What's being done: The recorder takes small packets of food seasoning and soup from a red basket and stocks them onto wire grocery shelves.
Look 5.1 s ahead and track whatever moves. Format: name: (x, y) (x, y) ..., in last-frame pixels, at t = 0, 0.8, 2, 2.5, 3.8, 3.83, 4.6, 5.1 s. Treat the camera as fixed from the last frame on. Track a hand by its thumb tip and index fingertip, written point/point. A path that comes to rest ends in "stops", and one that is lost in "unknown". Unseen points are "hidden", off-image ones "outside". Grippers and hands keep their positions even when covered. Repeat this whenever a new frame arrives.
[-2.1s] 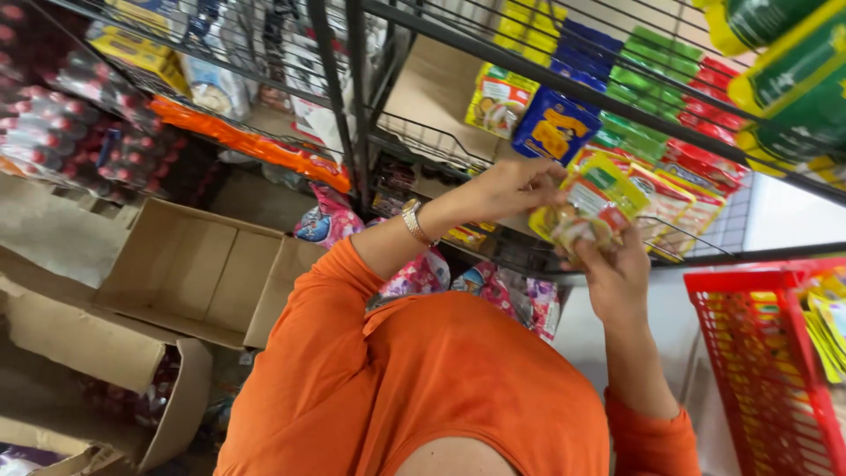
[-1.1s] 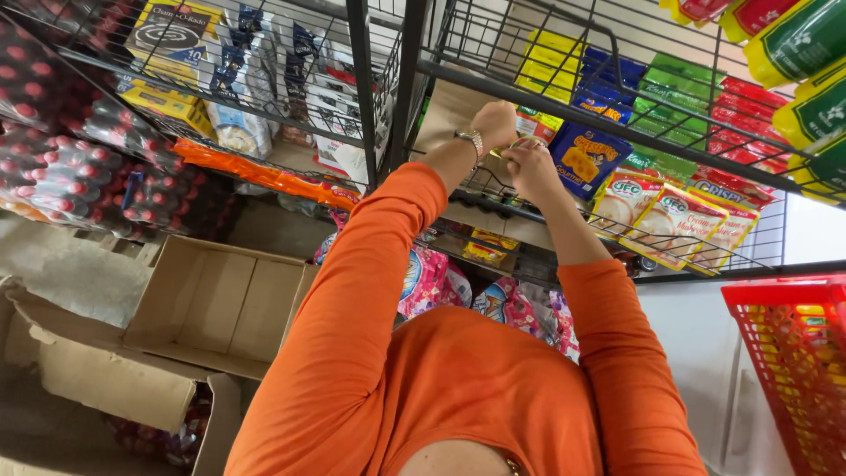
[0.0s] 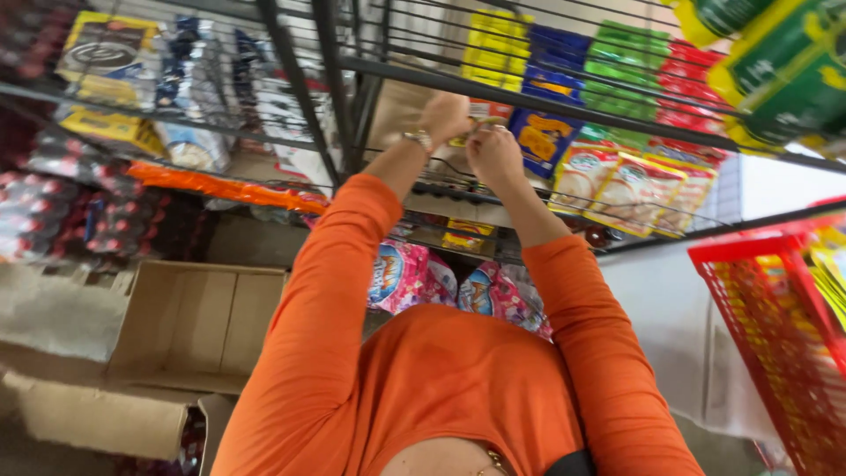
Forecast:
yellow and red Knorr soup packet: (485, 118) (502, 139) (502, 139) (502, 139) hidden hidden hidden hidden
yellow and purple Knorr soup packet: hidden outside outside (654, 203) (492, 130) (492, 130) (490, 132) (464, 126)
left hand: (468, 109)/(458, 101) outside outside (646, 254)/(631, 201) (469, 133)/(461, 123) (468, 128)/(461, 119) (470, 131)/(462, 123) (538, 188)/(535, 160)
right hand: (473, 141)/(476, 146) outside outside (658, 256)/(674, 229) (485, 167)/(483, 169) (484, 167)/(481, 168) (472, 160)/(479, 167) (563, 222)/(568, 214)

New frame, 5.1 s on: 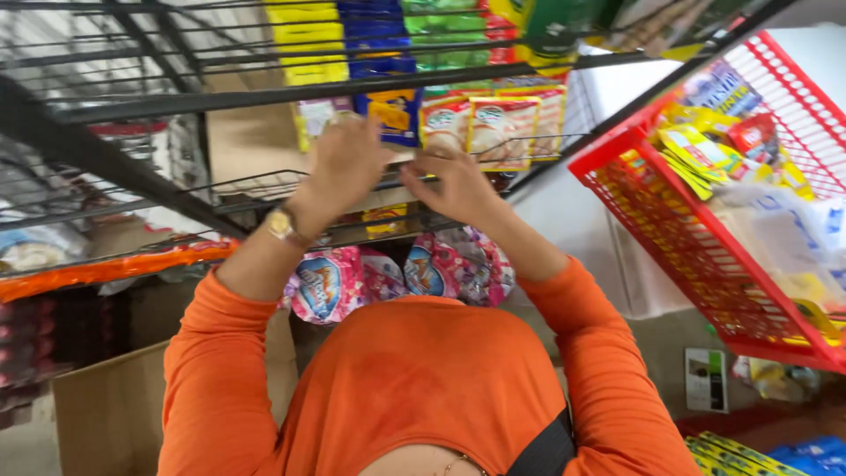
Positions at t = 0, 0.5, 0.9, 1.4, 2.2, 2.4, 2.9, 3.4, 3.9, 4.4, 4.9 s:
yellow and red Knorr soup packet: hidden (725, 171) (729, 168) (761, 186) (386, 144) (336, 132) (336, 131) (332, 134) (339, 137) stops
left hand: (388, 155)/(373, 129) (714, 166)/(712, 162) (723, 153)/(724, 146) (770, 146)/(761, 128) (360, 142)/(349, 132) (313, 129)/(309, 125) (315, 132)/(312, 130) (316, 133)/(299, 114) (337, 141)/(319, 120) (650, 221)/(655, 212) (705, 196)/(702, 193)
right hand: (410, 178)/(413, 169) (752, 187)/(739, 168) (765, 183)/(753, 167) (768, 213)/(766, 187) (404, 129)/(421, 122) (350, 139)/(359, 122) (327, 170)/(323, 162) (319, 163)/(333, 165) (374, 191)/(373, 179) (790, 173)/(793, 166) (747, 234)/(745, 218)

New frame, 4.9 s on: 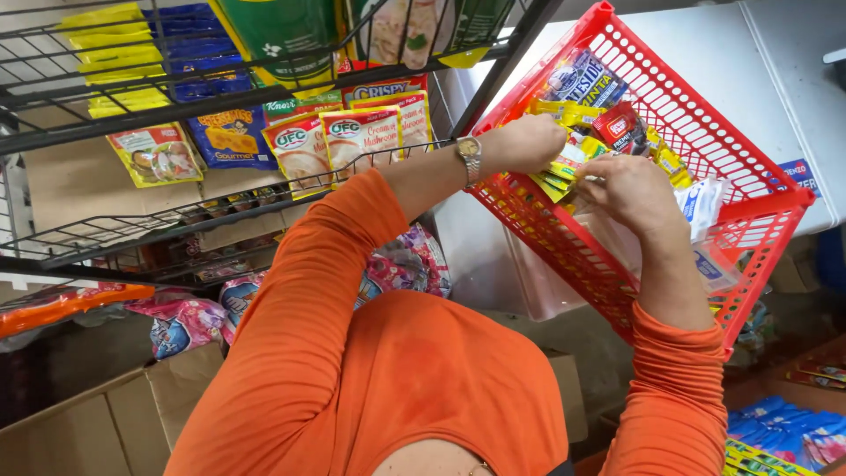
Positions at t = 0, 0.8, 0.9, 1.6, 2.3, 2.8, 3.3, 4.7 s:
yellow and red Knorr soup packet: (568, 161) (563, 143) (566, 134) (552, 124) (369, 170) (139, 183) (152, 177) (158, 183)
left hand: (545, 156)/(544, 153) (546, 135)/(542, 148) (539, 142)/(538, 159) (481, 137)/(477, 146) (295, 220)/(324, 217) (120, 207)/(108, 200) (146, 195)/(132, 193) (78, 176)/(96, 187)
right hand: (580, 191)/(578, 174) (577, 157)/(606, 115) (578, 149)/(606, 114) (595, 130)/(609, 119) (384, 207)/(390, 188) (152, 201)/(154, 177) (163, 206)/(181, 200) (104, 232)/(104, 224)

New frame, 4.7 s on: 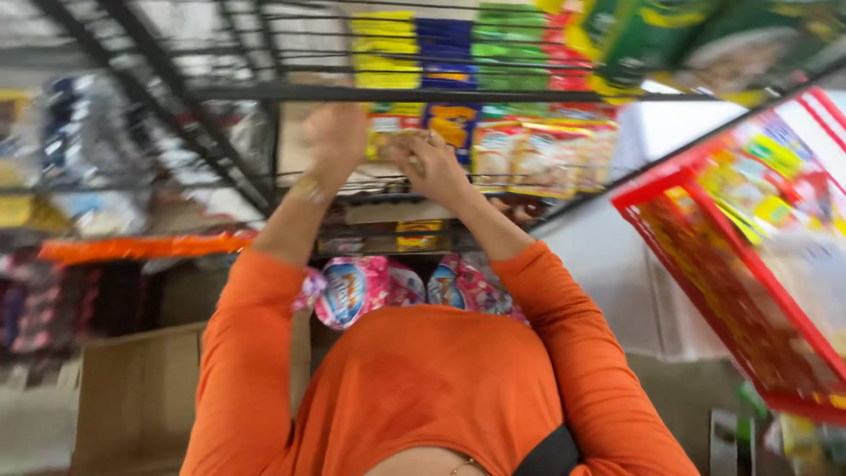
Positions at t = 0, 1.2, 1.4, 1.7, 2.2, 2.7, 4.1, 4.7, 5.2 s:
yellow and red Knorr soup packet: hidden (776, 202) outside (813, 240) (538, 176) (412, 142) stops
yellow and red Knorr soup packet: hidden hidden hidden hidden hidden hidden hidden (790, 270) (822, 260)
left hand: (363, 103)/(362, 117) (794, 179)/(803, 166) (840, 193)/outside (806, 231)/(830, 206) (509, 193)/(496, 185) (388, 141)/(380, 144) (404, 153)/(398, 123) (731, 255)/(747, 251) (799, 233)/(822, 208)
right hand: (402, 157)/(401, 150) (798, 255)/(787, 243) outside (805, 267)/(807, 254) (550, 197)/(548, 188) (421, 154)/(439, 154) (483, 192)/(488, 177) (798, 293)/(811, 280) (833, 261)/(832, 262)

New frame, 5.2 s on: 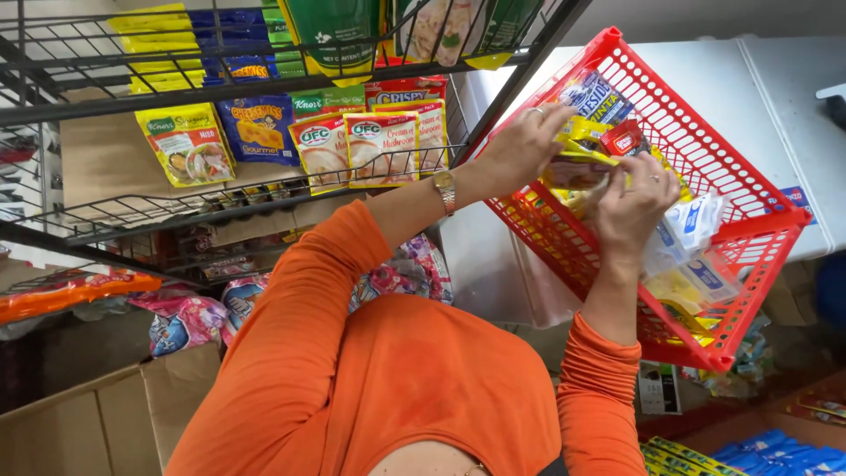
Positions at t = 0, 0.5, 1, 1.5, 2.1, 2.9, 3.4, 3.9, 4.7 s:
yellow and red Knorr soup packet: (582, 169) (661, 127) (459, 202) (207, 173) (186, 163) (144, 165) stops
yellow and purple Knorr soup packet: hidden hidden hidden hidden hidden (270, 203) (581, 181) (428, 271) (334, 248)
left hand: (559, 147)/(569, 117) (587, 152)/(571, 126) (453, 223)/(446, 194) (197, 191)/(187, 168) (174, 172)/(167, 174) (261, 212)/(255, 197) (427, 237)/(433, 218) (397, 270)/(405, 259) (321, 223)/(335, 208)
right hand: (608, 168)/(609, 169) (712, 137)/(713, 130) (481, 211)/(496, 160) (239, 190)/(237, 148) (209, 161)/(216, 137) (343, 202)/(330, 177) (618, 194)/(614, 186) (445, 275)/(460, 239) (371, 272)/(364, 243)

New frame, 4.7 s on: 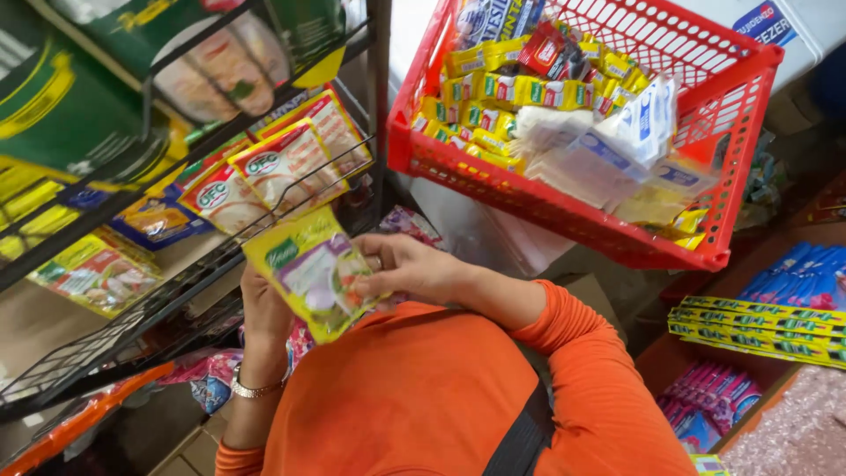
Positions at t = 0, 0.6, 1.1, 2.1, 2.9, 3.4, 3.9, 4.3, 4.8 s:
yellow and purple Knorr soup packet: (312, 272) (186, 311) (118, 261) (93, 284) (93, 284) (93, 284) (93, 284) (93, 284) hidden
yellow and red Knorr soup packet: hidden hidden hidden hidden (603, 152) (440, 267) (364, 230) (250, 290) (136, 264)
left hand: (289, 255)/(296, 234) (197, 337)/(191, 326) (108, 273)/(101, 280) (98, 280)/(53, 277) (455, 233)/(458, 224) (430, 286)/(429, 257) (286, 289)/(287, 268) (226, 328)/(216, 304) (112, 285)/(100, 291)
right hand: (360, 275)/(340, 251) (226, 316)/(225, 296) (151, 240)/(162, 234) (199, 266)/(179, 243) (632, 152)/(629, 144) (468, 252)/(460, 234) (389, 239)/(376, 234) (267, 304)/(251, 280) (156, 257)/(169, 240)

